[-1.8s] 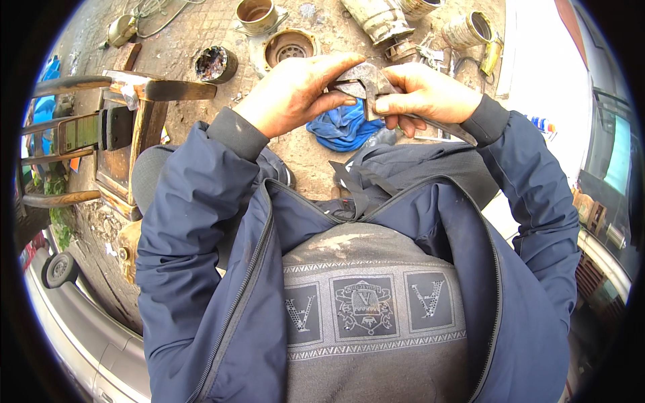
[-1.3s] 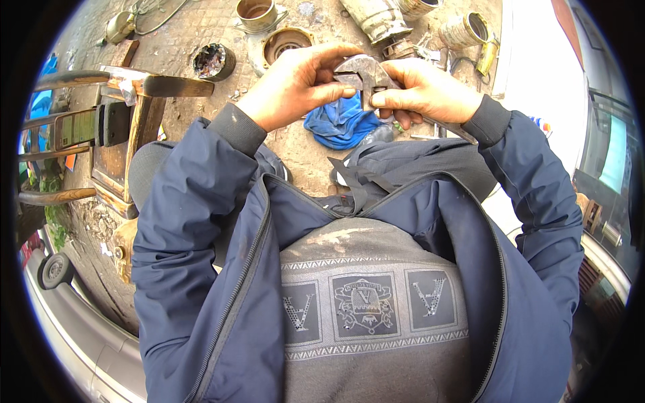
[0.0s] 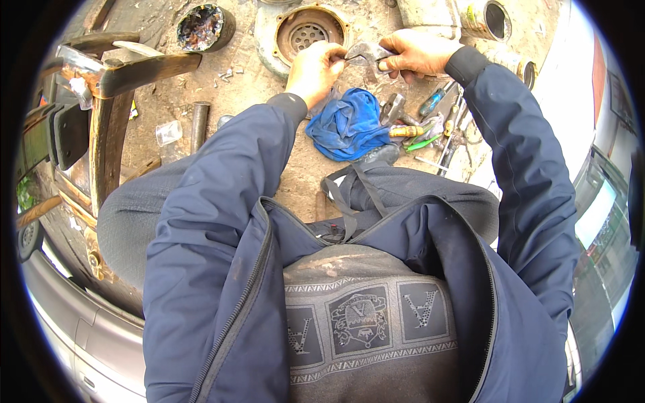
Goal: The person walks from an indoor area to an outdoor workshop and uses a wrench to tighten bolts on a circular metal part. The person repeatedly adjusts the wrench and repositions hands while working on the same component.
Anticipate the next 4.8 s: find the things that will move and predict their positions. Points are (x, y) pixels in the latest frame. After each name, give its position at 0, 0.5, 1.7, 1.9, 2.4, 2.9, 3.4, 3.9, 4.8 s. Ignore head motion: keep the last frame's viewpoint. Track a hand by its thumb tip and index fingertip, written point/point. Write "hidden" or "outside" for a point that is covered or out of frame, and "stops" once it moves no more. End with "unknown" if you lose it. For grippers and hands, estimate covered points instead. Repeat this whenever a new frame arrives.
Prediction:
large steel adjustable wrench: (403, 56) (394, 35) (429, 40) (413, 17) (407, 56) (397, 95) (406, 10) (398, 85) (393, 12)
left hand: (343, 64)/(343, 52) (341, 63)/(343, 53) (346, 63)/(346, 53) (346, 63)/(346, 53) (346, 63)/(347, 53) (336, 50)/(337, 39) (342, 65)/(345, 47) (344, 64)/(344, 52) (311, 86)/(304, 67)
right hand: (381, 66)/(386, 65) (378, 57)/(384, 53) (379, 60)/(391, 44) (372, 55)/(371, 37) (363, 65)/(378, 60) (359, 67)/(371, 81) (367, 53)/(369, 39) (351, 66)/(371, 73) (365, 60)/(367, 47)

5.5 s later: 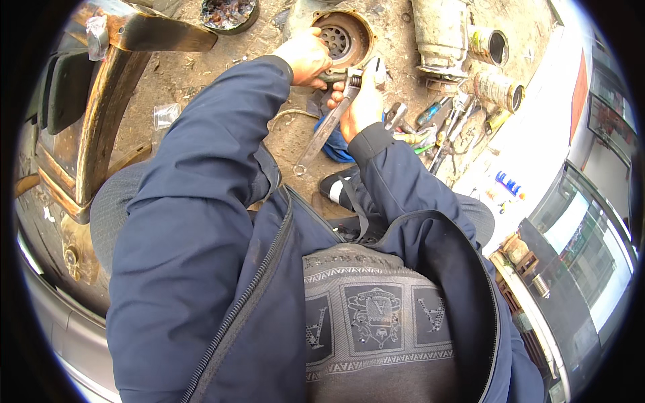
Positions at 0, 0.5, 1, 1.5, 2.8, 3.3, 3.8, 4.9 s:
large steel adjustable wrench: (336, 116) (449, 70) (431, 48) (387, 118) (435, 26) (417, 93) (426, 100) (416, 29)
right hand: (375, 69)/(350, 80) (396, 71)/(413, 63) (386, 71)/(401, 59) (385, 74)/(381, 92) (396, 63)/(403, 48) (369, 74)/(379, 84) (392, 79)/(401, 85) (381, 65)/(386, 61)

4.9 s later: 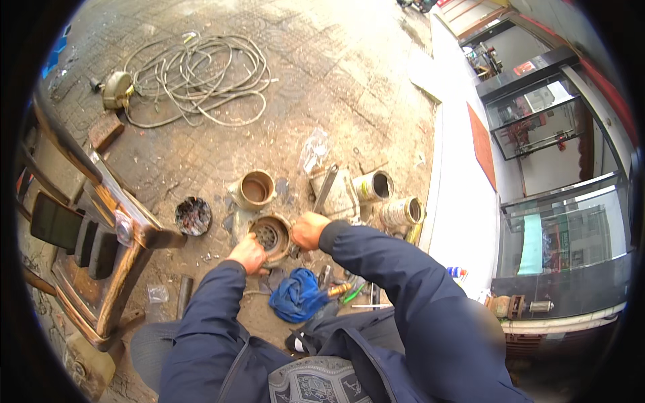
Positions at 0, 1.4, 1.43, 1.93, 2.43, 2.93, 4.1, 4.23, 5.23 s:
large steel adjustable wrench: (316, 209) (348, 238) (347, 234) (324, 208) (313, 288) (341, 253) (280, 292) (301, 293) (329, 221)
right hand: (300, 245)/(303, 240) (314, 251)/(329, 243) (313, 249)/(327, 240) (310, 242)/(311, 231) (297, 252)/(297, 264) (310, 254)/(324, 251) (299, 255)/(288, 266) (302, 255)/(296, 268) (306, 247)/(314, 233)

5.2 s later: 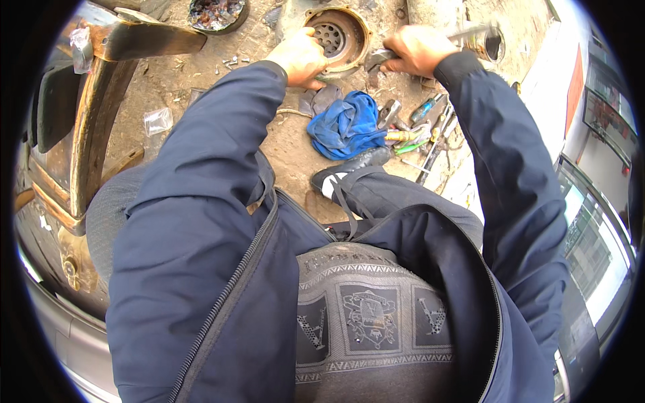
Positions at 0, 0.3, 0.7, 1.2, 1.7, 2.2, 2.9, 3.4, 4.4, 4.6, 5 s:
large steel adjustable wrench: (428, 46) (324, 117) (429, 94) (443, 39) (420, 36) (432, 31) (425, 25) (434, 31) (422, 37) (416, 90) (364, 128)
right hand: (384, 68)/(399, 54) (369, 72)/(348, 83) (391, 79)/(408, 80) (396, 61)/(405, 47) (385, 69)/(393, 50) (396, 65)/(404, 49) (388, 63)/(393, 48) (389, 64)/(400, 47) (389, 62)/(397, 45) (375, 75)/(386, 82) (375, 77)/(364, 90)

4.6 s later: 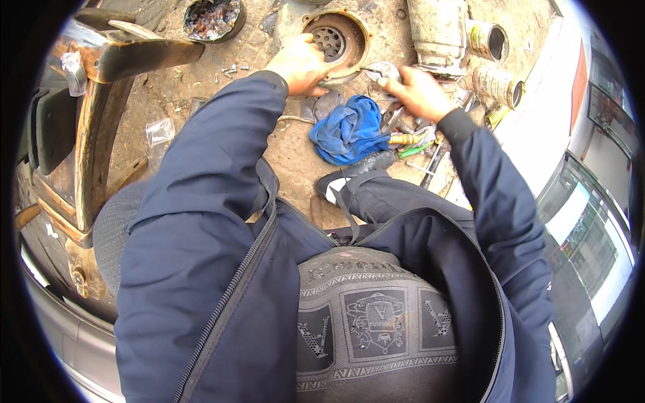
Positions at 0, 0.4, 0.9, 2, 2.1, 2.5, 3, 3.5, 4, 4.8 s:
large steel adjustable wrench: (418, 95) (366, 135) (445, 52) (412, 30) (407, 29) (374, 136) (428, 108) (446, 71) (409, 33) (352, 133)
right hand: (377, 80)/(388, 87) (377, 82)/(366, 96) (394, 71)/(402, 55) (390, 61)/(386, 44) (390, 62)/(387, 44) (373, 79)/(366, 95) (397, 91)/(406, 95) (406, 74)/(412, 62) (389, 58)/(390, 46) (368, 79)/(352, 91)

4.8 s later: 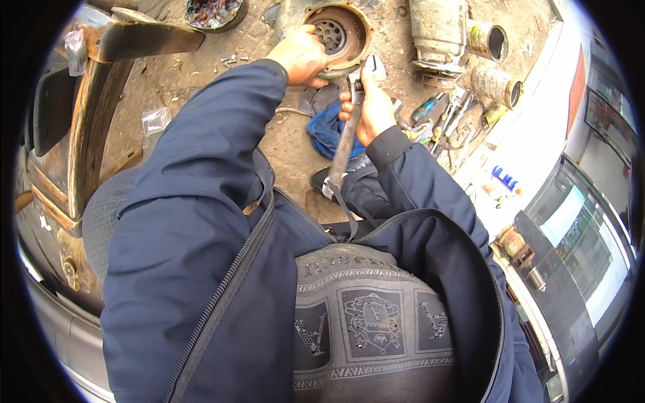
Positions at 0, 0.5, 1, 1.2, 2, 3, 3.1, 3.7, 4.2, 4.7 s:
large steel adjustable wrench: (350, 126) (402, 24) (321, 116) (370, 122) (428, 26) (364, 127) (397, 112) (336, 121) (434, 94) (436, 29)
right hand: (368, 72)/(352, 84) (395, 61)/(398, 38) (369, 67)/(345, 79) (376, 78)/(368, 94) (388, 60)/(384, 35) (369, 72)/(361, 89) (369, 76)/(375, 92) (373, 65)/(354, 80) (397, 73)/(412, 77) (394, 66)/(400, 47)

